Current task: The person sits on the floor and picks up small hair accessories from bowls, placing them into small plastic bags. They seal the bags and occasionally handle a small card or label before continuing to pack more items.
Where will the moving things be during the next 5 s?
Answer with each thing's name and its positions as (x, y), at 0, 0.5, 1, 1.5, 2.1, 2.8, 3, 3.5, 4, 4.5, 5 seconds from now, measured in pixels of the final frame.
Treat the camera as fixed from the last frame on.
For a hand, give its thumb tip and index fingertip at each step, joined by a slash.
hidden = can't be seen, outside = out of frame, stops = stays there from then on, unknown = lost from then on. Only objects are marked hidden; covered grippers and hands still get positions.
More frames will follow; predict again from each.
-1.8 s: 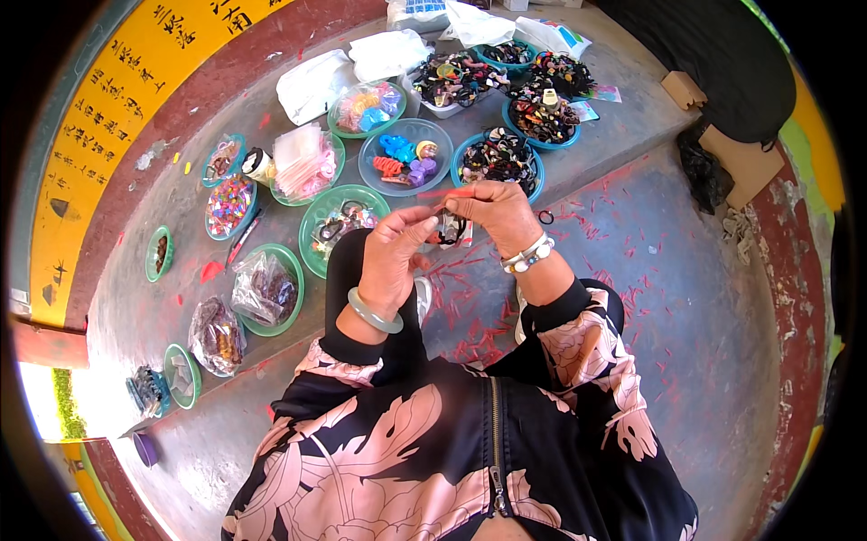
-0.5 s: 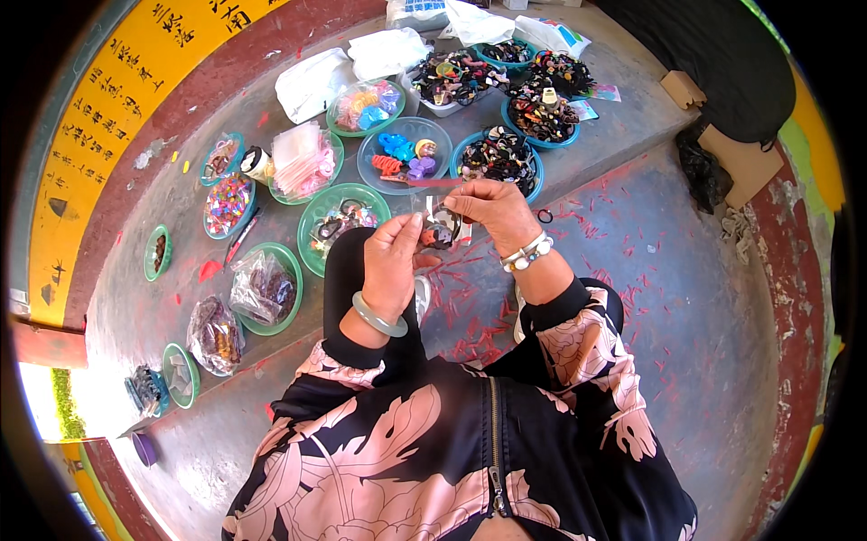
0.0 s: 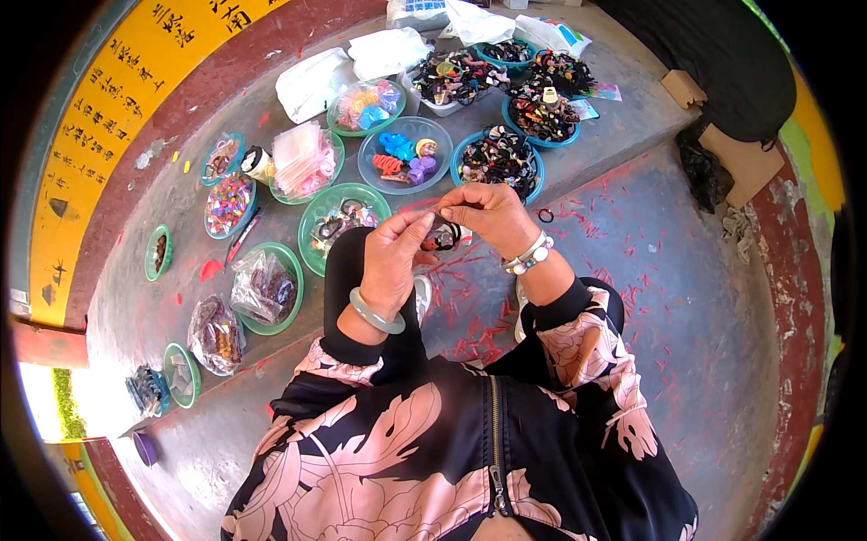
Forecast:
small clear bag with black hair ties: (442, 231) (421, 221) (405, 214) (410, 213) (439, 232) (441, 230) (437, 232) (437, 229) (436, 227) (435, 228) hidden
left hand: (427, 220)/(432, 215) (394, 205)/(408, 208) (375, 203)/(389, 204) (378, 202)/(390, 202) (419, 219)/(429, 215) (405, 211)/(422, 204) (403, 213)/(421, 204) (424, 219)/(439, 206) (431, 232)/(435, 208) stops
right hand: (446, 214)/(441, 208) (446, 198)/(444, 202) (440, 215)/(443, 224) (449, 236)/(458, 239) (447, 208)/(445, 206) (456, 204)/(453, 200) (464, 193)/(462, 190) (447, 216)/(444, 208) (443, 223)/(441, 217) stops

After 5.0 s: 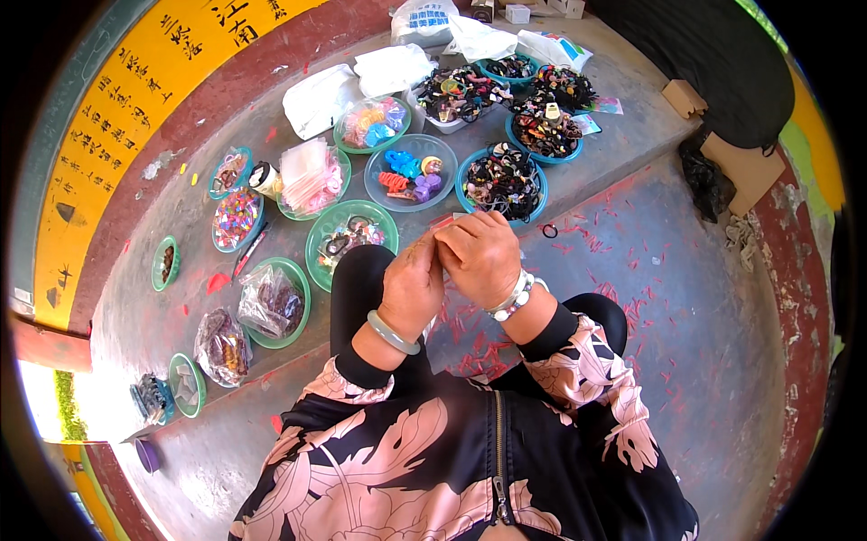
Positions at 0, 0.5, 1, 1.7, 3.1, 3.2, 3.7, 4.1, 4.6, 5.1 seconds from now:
small clear bag with black hair ties: hidden hidden hidden (448, 252) (449, 296) (452, 297) (451, 313) (468, 318) (505, 335) (492, 341)
left hand: (434, 250)/(438, 230) (436, 253)/(441, 232) (436, 251)/(441, 232) (432, 245)/(448, 237) (423, 269)/(441, 263) (423, 270)/(441, 264) (422, 284)/(440, 277) (442, 289)/(462, 285) (485, 307)/(507, 304) (479, 329)/(490, 319)
right hand: (446, 242)/(447, 238) (448, 241)/(448, 237) (450, 238)/(451, 239) (475, 220)/(471, 219) (656, 394)/(661, 387) (660, 393)/(665, 385) (652, 404)/(651, 394) (645, 395)/(642, 397) (523, 333)/(522, 315) (511, 334)/(508, 327)

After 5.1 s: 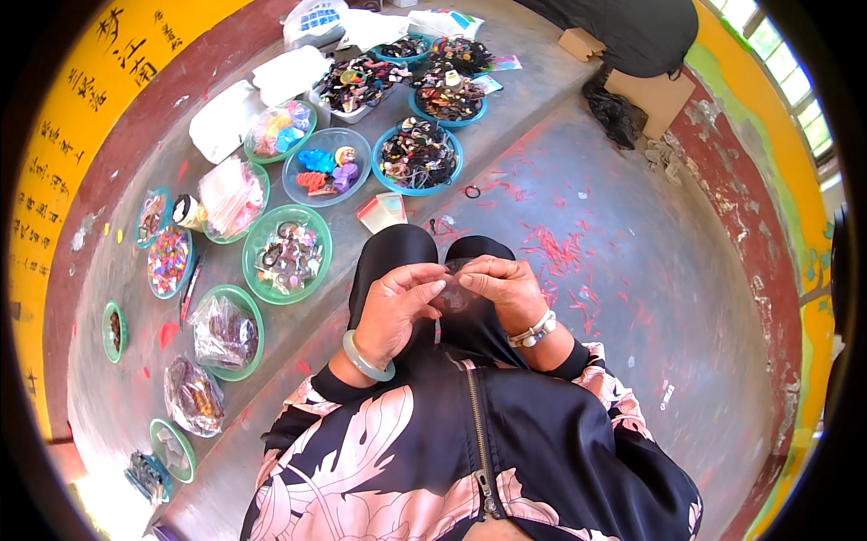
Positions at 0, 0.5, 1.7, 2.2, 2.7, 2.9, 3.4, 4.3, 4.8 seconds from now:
small clear bag with black hair ties: (451, 292) (446, 304) (448, 300) (441, 298) (442, 296) (442, 296) (444, 300) (429, 323) (413, 336)
left hand: (435, 283)/(442, 272) (429, 283)/(440, 276) (424, 272)/(442, 266) (427, 276)/(436, 274) (436, 279)/(441, 279) (435, 278)/(441, 278) (431, 278)/(444, 279) (441, 305)/(441, 297) (427, 310)/(422, 305)
right hand: (467, 280)/(461, 275) (461, 282)/(457, 277) (468, 281)/(461, 279) (474, 273)/(462, 263) (450, 279)/(449, 272) (454, 280)/(453, 275) (467, 279)/(466, 278) (462, 300)/(466, 293) (464, 297)/(471, 293)

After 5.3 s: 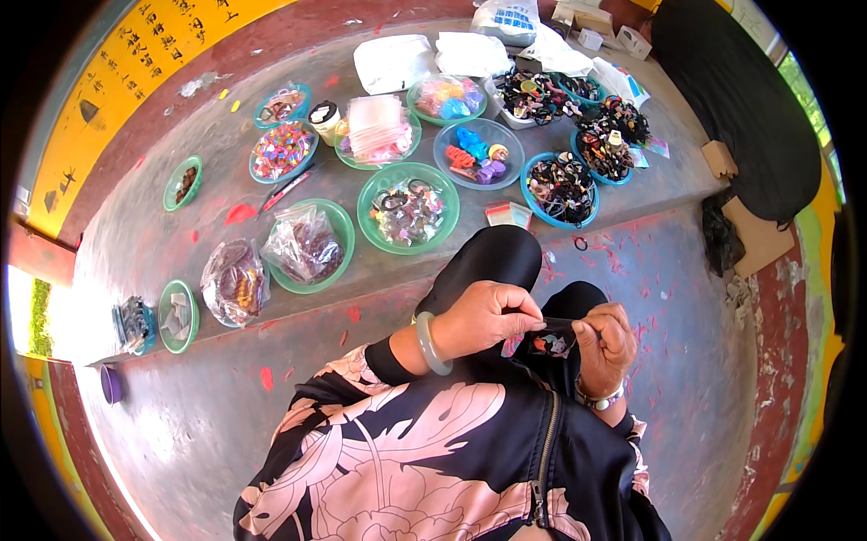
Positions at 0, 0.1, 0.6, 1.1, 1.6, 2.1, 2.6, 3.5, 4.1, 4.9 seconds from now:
small clear bag with black hair ties: (550, 341) (549, 338) (451, 212) (418, 219) (422, 215) (430, 215) stops
stack of clear bags with red strips: (508, 215) (508, 215) (508, 215) (508, 215) (508, 215) (508, 215) (508, 215) (507, 223) (512, 232) (483, 211)
single clear bag with red strip: hidden hidden hidden hidden hidden hidden hidden hidden (543, 216) (589, 184)
left hand: (538, 325)/(536, 322) (536, 322)/(534, 318) (430, 211)/(431, 211) (396, 226)/(397, 228) (425, 230)/(423, 226) (475, 233)/(468, 240) (484, 241)/(486, 249) (492, 239)/(494, 236) (504, 247)/(506, 240) (477, 218)/(479, 216)
right hand: (576, 320)/(586, 324) (576, 317)/(584, 322) (581, 284)/(569, 289) (567, 286)/(556, 293) (553, 291)/(544, 299) (530, 316)/(530, 314) (556, 307)/(552, 314) (560, 218)/(557, 210) (545, 199)/(546, 196) (613, 189)/(607, 187)

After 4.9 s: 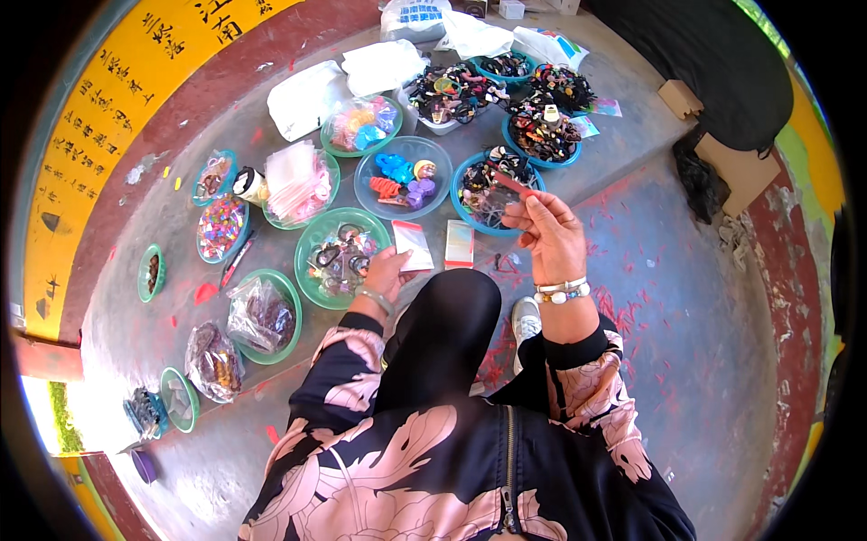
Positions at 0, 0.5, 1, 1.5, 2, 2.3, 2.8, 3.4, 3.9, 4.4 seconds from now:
stack of clear bags with red strips: (412, 246) (447, 249) stops
single clear bag with red strip: (503, 200) (488, 201) (447, 241) (447, 277) (450, 271) (450, 271) (442, 279) (448, 279) (458, 260) (445, 275)
left hand: (409, 253)/(412, 249) (439, 255)/(440, 251) (425, 225)/(441, 224) (422, 256)/(431, 256) (433, 265)/(439, 259) (439, 267)/(444, 259) (427, 259)/(433, 257) (430, 260)/(437, 256) (450, 263)/(454, 252) (431, 261)/(444, 263)
right hand: (534, 199)/(527, 197) (515, 203)/(512, 199) (482, 224)/(477, 225) (460, 260)/(456, 257) (457, 270)/(456, 270) (456, 269)/(457, 267) (452, 270)/(450, 267) (452, 268)/(451, 271) (466, 267)/(468, 263) (464, 261)/(462, 251)

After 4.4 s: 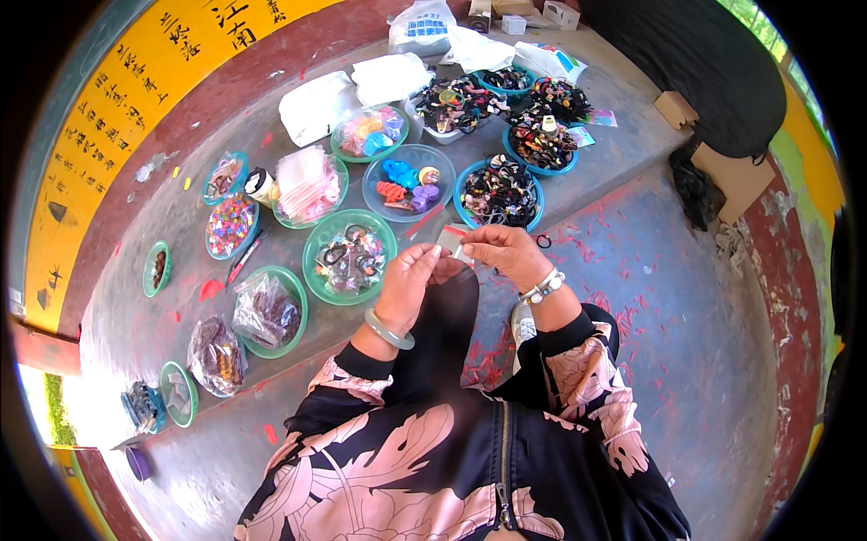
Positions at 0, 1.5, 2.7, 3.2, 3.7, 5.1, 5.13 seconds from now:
single clear bag with red strip: (450, 264) (445, 229) (472, 218) (453, 250) (459, 230) (480, 240) (481, 239)
left hand: (437, 250)/(449, 253) (443, 253)/(448, 254) (464, 256)/(459, 244) (443, 255)/(441, 242) (434, 247)/(440, 244) (466, 259)/(472, 243) (467, 258)/(473, 244)
right hand: (467, 251)/(465, 242) (465, 256)/(463, 253) (470, 236)/(462, 236) (464, 251)/(460, 253) (483, 240)/(487, 222) (483, 265)/(482, 256) (484, 265)/(483, 256)

